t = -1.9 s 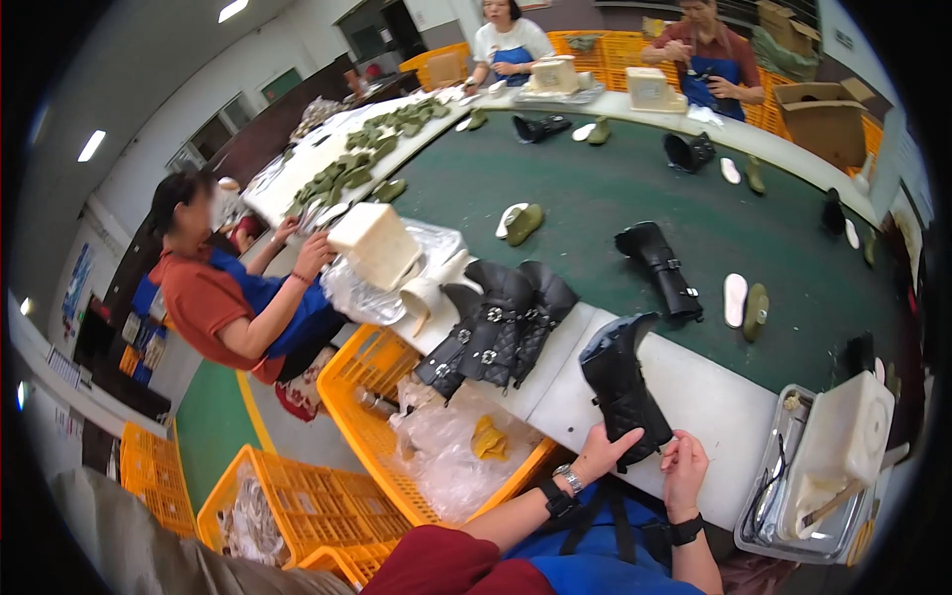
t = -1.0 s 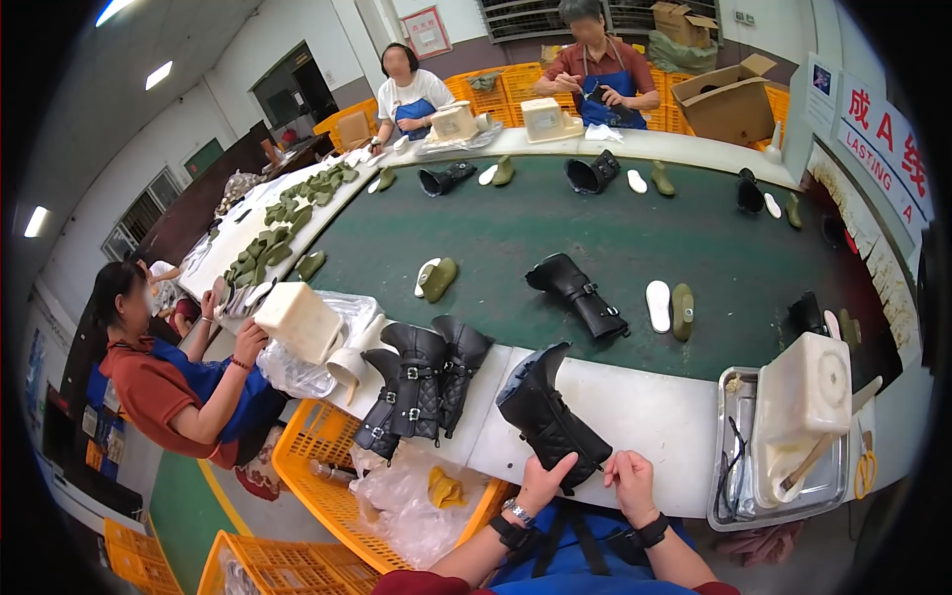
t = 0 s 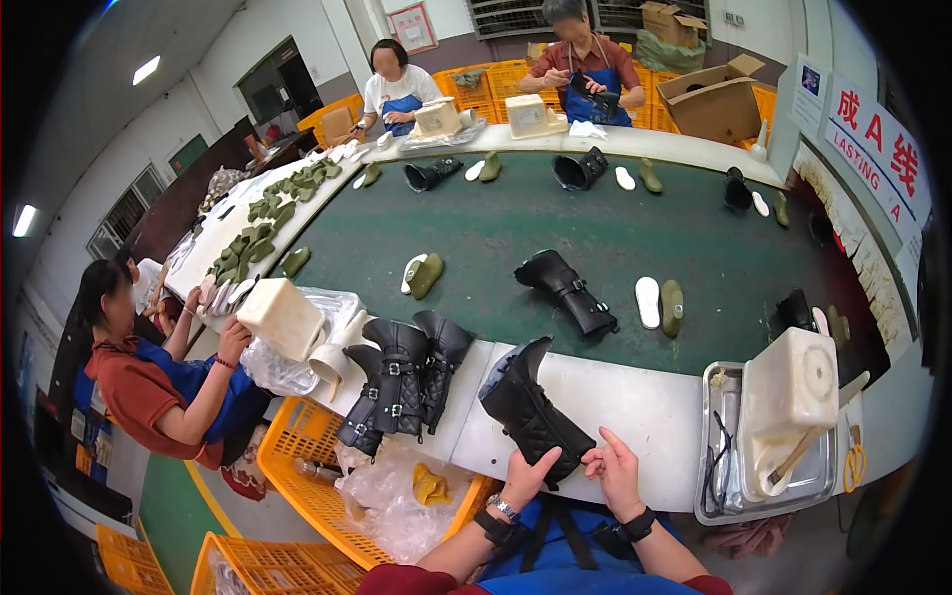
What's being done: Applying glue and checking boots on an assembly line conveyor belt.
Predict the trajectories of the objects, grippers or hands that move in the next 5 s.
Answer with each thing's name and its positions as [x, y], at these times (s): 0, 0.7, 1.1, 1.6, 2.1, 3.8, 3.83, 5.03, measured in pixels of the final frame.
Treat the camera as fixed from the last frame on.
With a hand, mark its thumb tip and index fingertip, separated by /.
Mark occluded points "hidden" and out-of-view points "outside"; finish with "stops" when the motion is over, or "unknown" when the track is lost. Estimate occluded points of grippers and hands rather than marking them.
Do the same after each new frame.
black buckled boot upper: [535, 412] [534, 413] [535, 413] [534, 412] [532, 413] [532, 413] [532, 412] [621, 421]
left hand: [556, 450]/[556, 443] [558, 449]/[556, 442] [559, 450]/[558, 445] [558, 449]/[557, 443] [555, 451]/[553, 445] [558, 450]/[555, 443] [558, 450]/[555, 443] [579, 476]/[577, 429]
right hand: [606, 447]/[600, 429] [607, 448]/[614, 418] [606, 449]/[608, 422] [604, 447]/[592, 466] [592, 452]/[578, 460] [589, 454]/[579, 448] [590, 453]/[580, 447] [584, 458]/[583, 439]

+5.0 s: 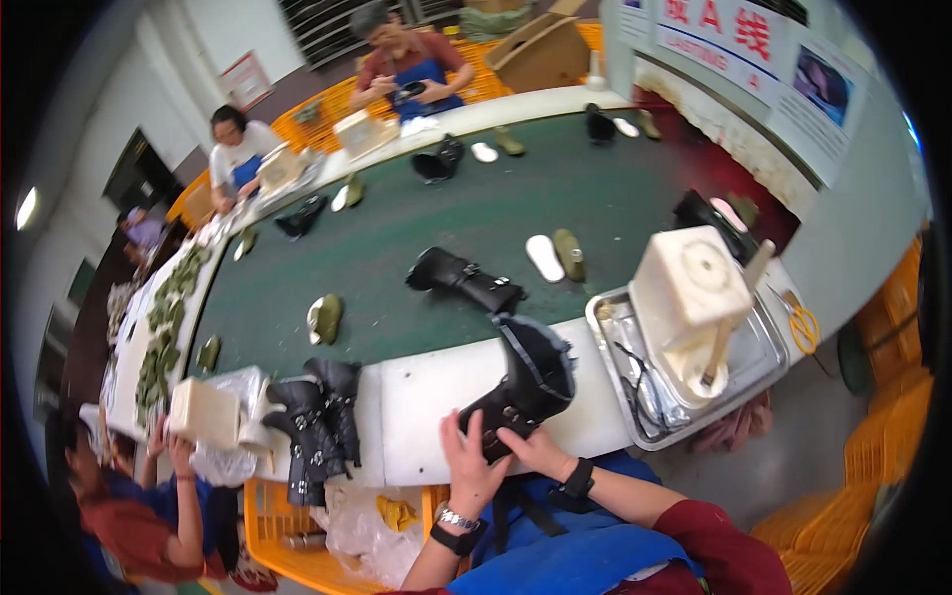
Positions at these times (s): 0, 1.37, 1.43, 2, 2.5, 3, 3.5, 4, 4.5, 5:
black buckled boot upper: [521, 390] [218, 353] [191, 333] [227, 371] [154, 379] [173, 371] hidden [217, 295] [267, 318] [290, 316]
left hand: [506, 454]/[477, 414] [263, 408]/[242, 389] [218, 381]/[203, 369] [242, 408]/[236, 403] [144, 459]/[141, 404] [170, 406]/[179, 397] unknown
right hand: [502, 436]/[495, 419] [497, 436]/[487, 425] [498, 437]/[487, 430] [504, 449]/[496, 445] [707, 491]/[697, 477] unknown

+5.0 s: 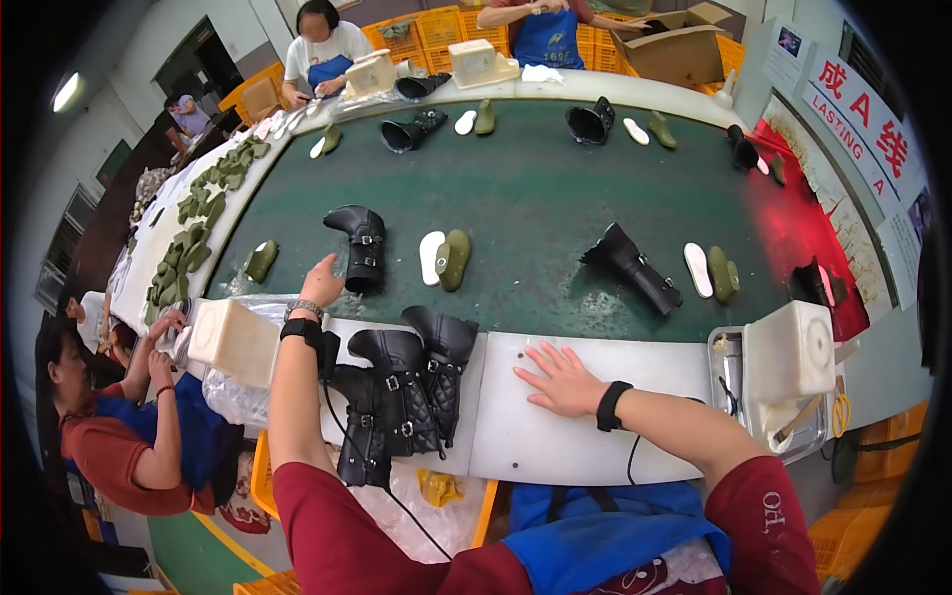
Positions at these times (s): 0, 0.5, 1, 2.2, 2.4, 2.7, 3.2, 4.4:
black buckled boot upper: [402, 390] [402, 390] [402, 390] [402, 390] [402, 390] [402, 390] [402, 383] [676, 440]
left hand: [339, 280]/[333, 253] [532, 477]/[546, 431] [653, 490]/[659, 466] [595, 456]/[611, 462] [602, 459]/[618, 460] [568, 443]/[595, 463] [432, 390]/[378, 367] [657, 487]/[642, 438]
right hand: [532, 399]/[519, 369] [535, 391]/[524, 360] [813, 434]/[776, 448] [638, 459]/[576, 466] [643, 451]/[587, 464] [615, 482]/[573, 476] [600, 503]/[612, 524] [703, 461]/[690, 450]

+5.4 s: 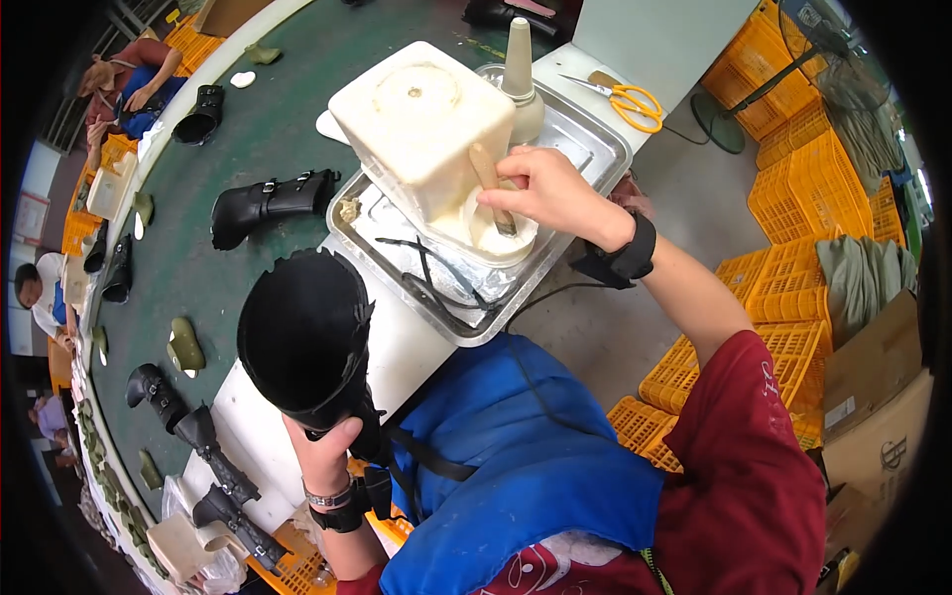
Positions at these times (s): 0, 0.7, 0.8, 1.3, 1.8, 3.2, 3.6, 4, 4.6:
black buckled boot upper: [312, 350] [388, 347] [399, 346] [453, 343] [441, 337] [353, 324] [361, 324] [327, 325] [309, 330]
wooden glue brush: [492, 187] [569, 179] [576, 174] [528, 196] [526, 203] [455, 213] [444, 196] [451, 232] [429, 261]
left hand: [354, 422]/[324, 366] [368, 416]/[389, 349] [373, 423]/[399, 356] [397, 412]/[439, 347] [409, 447]/[411, 354] [403, 370]/[328, 332] [403, 372]/[331, 331] [387, 363]/[308, 334] [367, 365]/[299, 338]
right hand: [488, 203]/[510, 192] [561, 175]/[564, 178] [570, 165]/[573, 172] [519, 218]/[502, 208] [508, 233]/[499, 221] [451, 207]/[455, 219] [435, 193]/[439, 195] [457, 208]/[453, 223] [427, 246]/[428, 257]

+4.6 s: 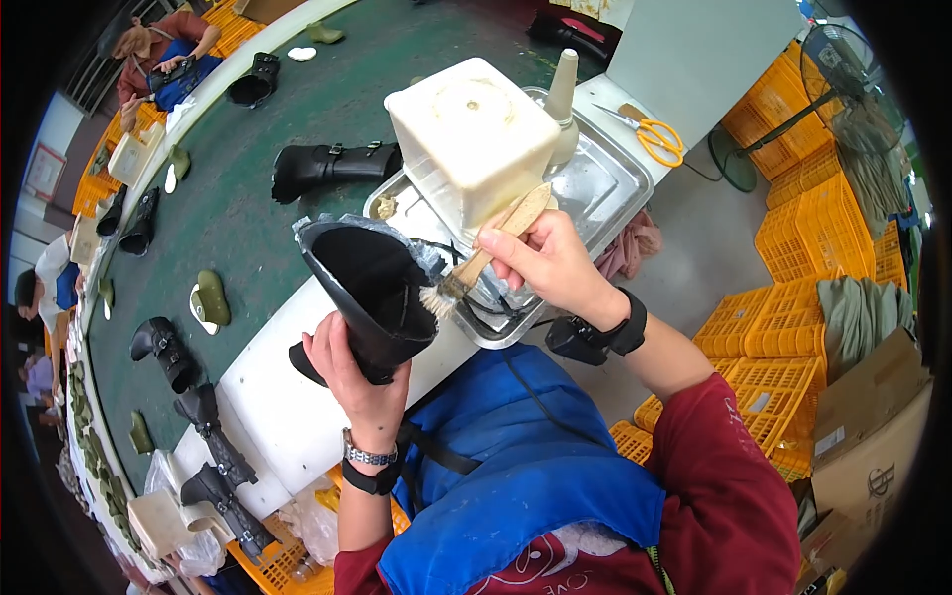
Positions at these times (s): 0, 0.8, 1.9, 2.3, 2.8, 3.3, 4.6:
black buckled boot upper: [369, 297] [343, 309] [339, 319] [312, 319] [344, 345] [419, 397] [446, 428]
wooden glue brush: [491, 248] [472, 307] [504, 231] [503, 232] [602, 201] [555, 190] [445, 318]
left hand: [397, 349]/[342, 311] [362, 345]/[330, 335] [380, 374]/[304, 345] [365, 376]/[292, 339] [295, 379]/[308, 319] [371, 390]/[371, 356] [393, 430]/[412, 381]
right hand: [482, 238]/[478, 250] [468, 316]/[459, 319] [514, 217]/[494, 229] [525, 212]/[502, 222] [634, 182]/[606, 187] [567, 174]/[537, 177] [431, 343]/[446, 331]

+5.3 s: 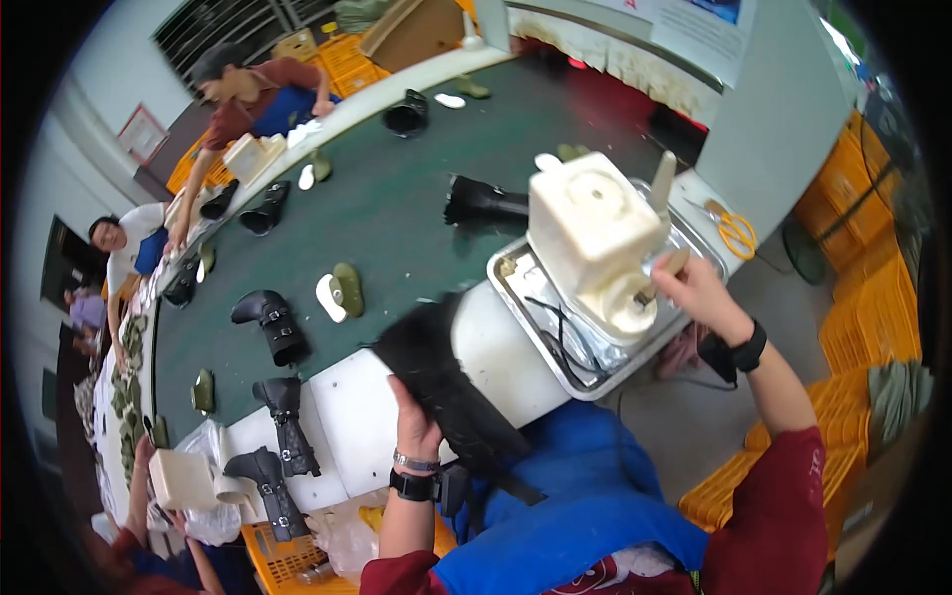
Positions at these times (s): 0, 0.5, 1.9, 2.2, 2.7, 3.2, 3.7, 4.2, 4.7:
black buckled boot upper: [446, 387] [406, 382] [376, 407] [354, 405] [395, 411] stops
wooden glue brush: [662, 277] [636, 280] [653, 266] stops
left hand: [386, 381]/[430, 355] [384, 402]/[403, 378] [350, 440]/[389, 398] [355, 433]/[379, 411] [399, 439]/[415, 428] [416, 434]/[413, 412] [410, 433]/[416, 413] [410, 433]/[413, 413] [391, 438]/[424, 421]
right hand: [654, 273]/[652, 273] [644, 297]/[640, 295] [429, 445]/[434, 459] [497, 413]/[497, 376] [517, 425]/[507, 372] [559, 441]/[538, 392] [540, 432]/[517, 384] [544, 436]/[519, 392] unknown

